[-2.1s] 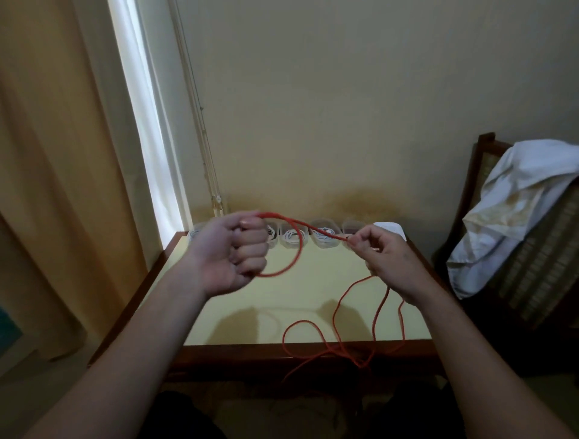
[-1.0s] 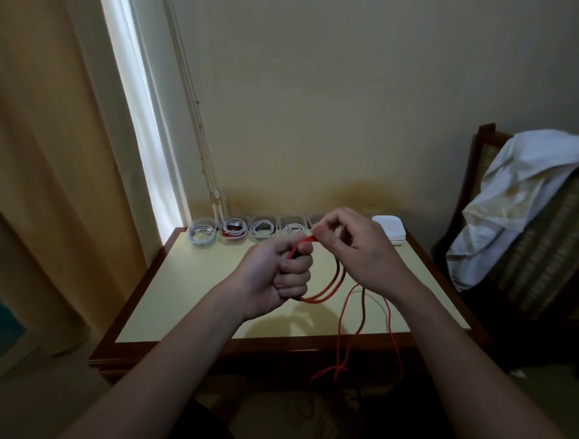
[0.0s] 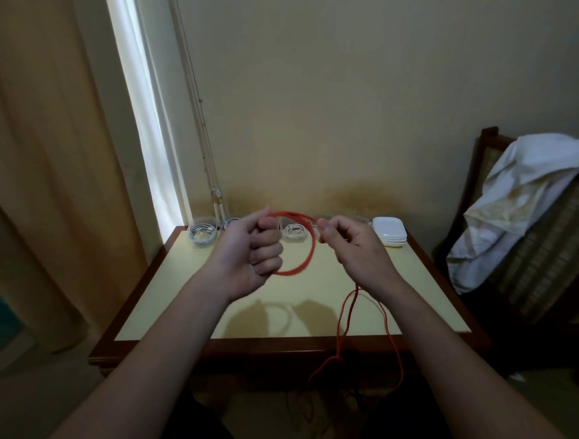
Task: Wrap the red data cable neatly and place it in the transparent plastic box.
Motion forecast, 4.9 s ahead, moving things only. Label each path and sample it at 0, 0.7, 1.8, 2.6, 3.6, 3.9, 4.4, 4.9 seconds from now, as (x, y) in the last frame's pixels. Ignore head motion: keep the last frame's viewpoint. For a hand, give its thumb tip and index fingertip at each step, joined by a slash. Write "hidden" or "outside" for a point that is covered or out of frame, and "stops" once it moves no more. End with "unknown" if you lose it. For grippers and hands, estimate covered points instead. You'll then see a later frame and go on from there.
red data cable: (291, 243) (257, 233) (313, 244) (279, 210) (255, 186) (291, 215) (313, 228) (316, 217)
left hand: (272, 210)/(263, 226) (254, 201)/(263, 208) (295, 205)/(318, 206) (262, 181)/(273, 177) (237, 165)/(240, 155) (294, 187)/(306, 182) (308, 162)/(317, 180) (301, 171)/(325, 173)
right hand: (322, 220)/(323, 244) (309, 275)/(312, 291) (324, 208)/(320, 237) (333, 234)/(339, 247) (320, 260)/(321, 269) (307, 219)/(314, 226) (304, 176)/(335, 186) (326, 169)/(303, 171)

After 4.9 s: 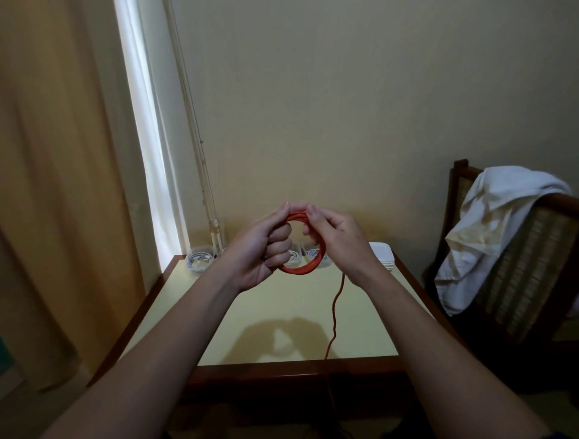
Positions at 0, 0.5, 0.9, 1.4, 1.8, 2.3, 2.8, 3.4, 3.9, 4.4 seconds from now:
red data cable: (302, 244) (256, 220) (238, 214) (263, 240) (279, 255) (285, 243) (258, 217) (222, 214) (292, 262) (295, 260)
left hand: (289, 206)/(309, 207) (234, 191)/(249, 187) (215, 200)/(229, 187) (268, 219)/(278, 212) (275, 211)/(298, 223) (277, 204)/(297, 205) (236, 185)/(248, 179) (208, 195)/(215, 184) (291, 236)/(303, 233) (287, 212)/(307, 216)
right hand: (309, 204)/(290, 206) (323, 234)/(329, 242) (327, 263)/(332, 262) (275, 257)/(278, 259) (275, 224)/(295, 218) (300, 199)/(285, 220) (307, 210)/(321, 240) (323, 263)/(327, 270) (295, 221)/(298, 229) (294, 219)/(302, 219)

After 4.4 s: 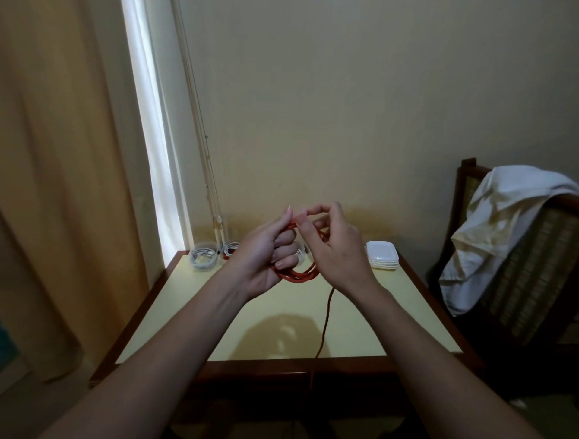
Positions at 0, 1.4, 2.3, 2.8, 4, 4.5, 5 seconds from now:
red data cable: (299, 258) (249, 235) (296, 258) (271, 241) (300, 274) (302, 273) (280, 242)
left hand: (292, 209)/(312, 213) (238, 210)/(247, 195) (290, 218)/(306, 220) (255, 209)/(260, 211) (296, 239)/(303, 244) (292, 229)/(310, 229) (265, 201)/(274, 207)
right hand: (299, 216)/(308, 216) (305, 271)/(310, 278) (301, 228)/(307, 248) (324, 228)/(332, 254) (303, 231)/(311, 242) (306, 237)/(304, 254) (324, 230)/(326, 258)

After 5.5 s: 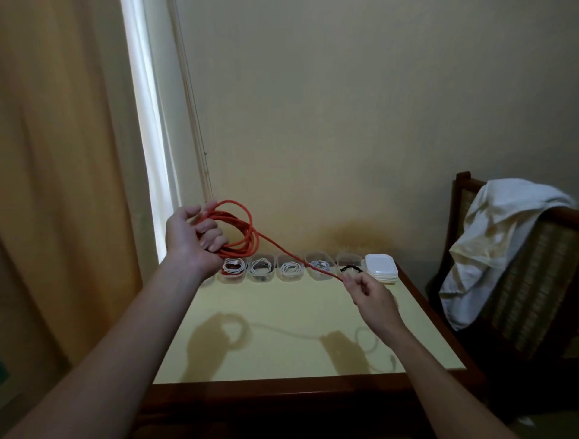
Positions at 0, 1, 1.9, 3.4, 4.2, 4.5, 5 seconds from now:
red data cable: (232, 232) (297, 290) (275, 253) (282, 283) (294, 279) (296, 279) (290, 281)
left hand: (205, 209)/(216, 203) (307, 243)/(314, 254) (265, 221)/(276, 214) (276, 249)/(291, 246) (258, 229)/(289, 232) (273, 234)/(291, 237) (277, 235)/(292, 241)
right hand: (344, 274)/(351, 294) (305, 245)/(320, 263) (345, 274)/(337, 282) (325, 280)/(320, 285) (314, 270)/(301, 274) (309, 275)/(303, 268) (287, 298)/(283, 279)

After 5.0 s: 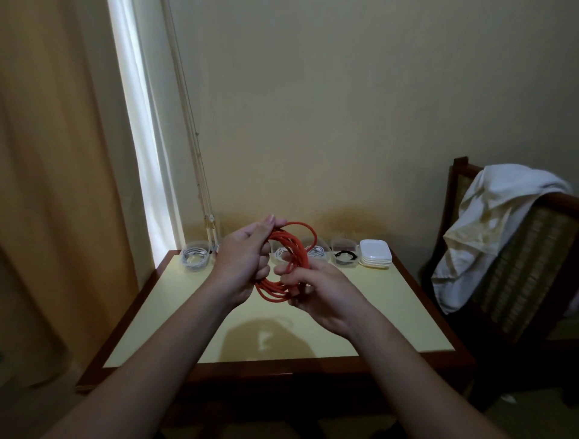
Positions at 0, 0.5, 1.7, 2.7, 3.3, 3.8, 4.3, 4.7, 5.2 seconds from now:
red data cable: (283, 263) (268, 255) (273, 253) (283, 258) (311, 250) (342, 252) (346, 240) (344, 241) (336, 241)
left hand: (270, 217)/(286, 223) (253, 213)/(270, 217) (250, 213)/(264, 220) (271, 244)/(281, 238) (299, 231)/(296, 241) (328, 247)/(336, 250) (332, 287)/(317, 272) stops
right hand: (279, 281)/(276, 262) (282, 272)/(279, 255) (276, 262)/(264, 256) (289, 267)/(290, 256) (333, 264)/(320, 266) (355, 263)/(350, 250) (359, 245)/(354, 240) (354, 241)/(349, 239) (335, 250)/(343, 245)

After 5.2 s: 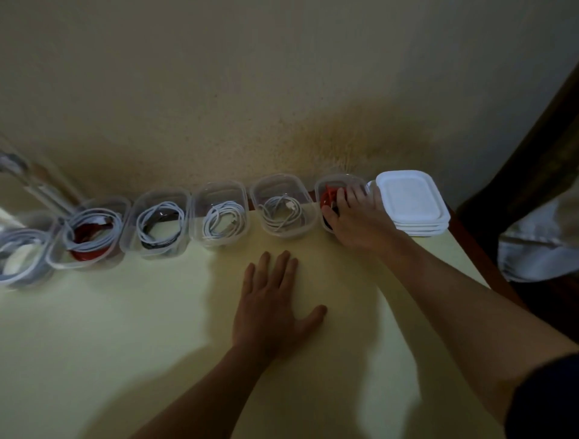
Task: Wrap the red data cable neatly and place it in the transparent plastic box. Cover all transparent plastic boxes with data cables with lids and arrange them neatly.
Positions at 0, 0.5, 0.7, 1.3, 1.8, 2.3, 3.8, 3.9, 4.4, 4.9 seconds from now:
red data cable: (331, 198) (337, 203) (265, 320) (265, 320) (265, 320) (265, 320) hidden hidden hidden hidden
transparent plastic box with black cable: (340, 201) (340, 201) (344, 207) (305, 300) (274, 319) (272, 314) (267, 319) (265, 321) (264, 321) (268, 330)
white plastic lid: (410, 196) (410, 196) (410, 196) (410, 196) (410, 196) (407, 195) (269, 301) (269, 302) (267, 307) (263, 322)
left hand: (324, 306)/(295, 254) (323, 304)/(295, 255) (322, 303)/(292, 257) (276, 368)/(244, 307) (264, 381)/(231, 311) (263, 376)/(228, 309) (261, 374)/(231, 311) (258, 375)/(227, 313) (220, 356)/(222, 307) (214, 309)/(221, 289)
right hand: (327, 207)/(343, 189) (340, 206)/(345, 199) (352, 243)/(348, 230) (315, 365)/(306, 338) (349, 310)/(338, 284) (416, 239)/(403, 219) (239, 316)/(257, 264) (239, 317)/(258, 266) (236, 319)/(254, 264) (222, 340)/(242, 280)

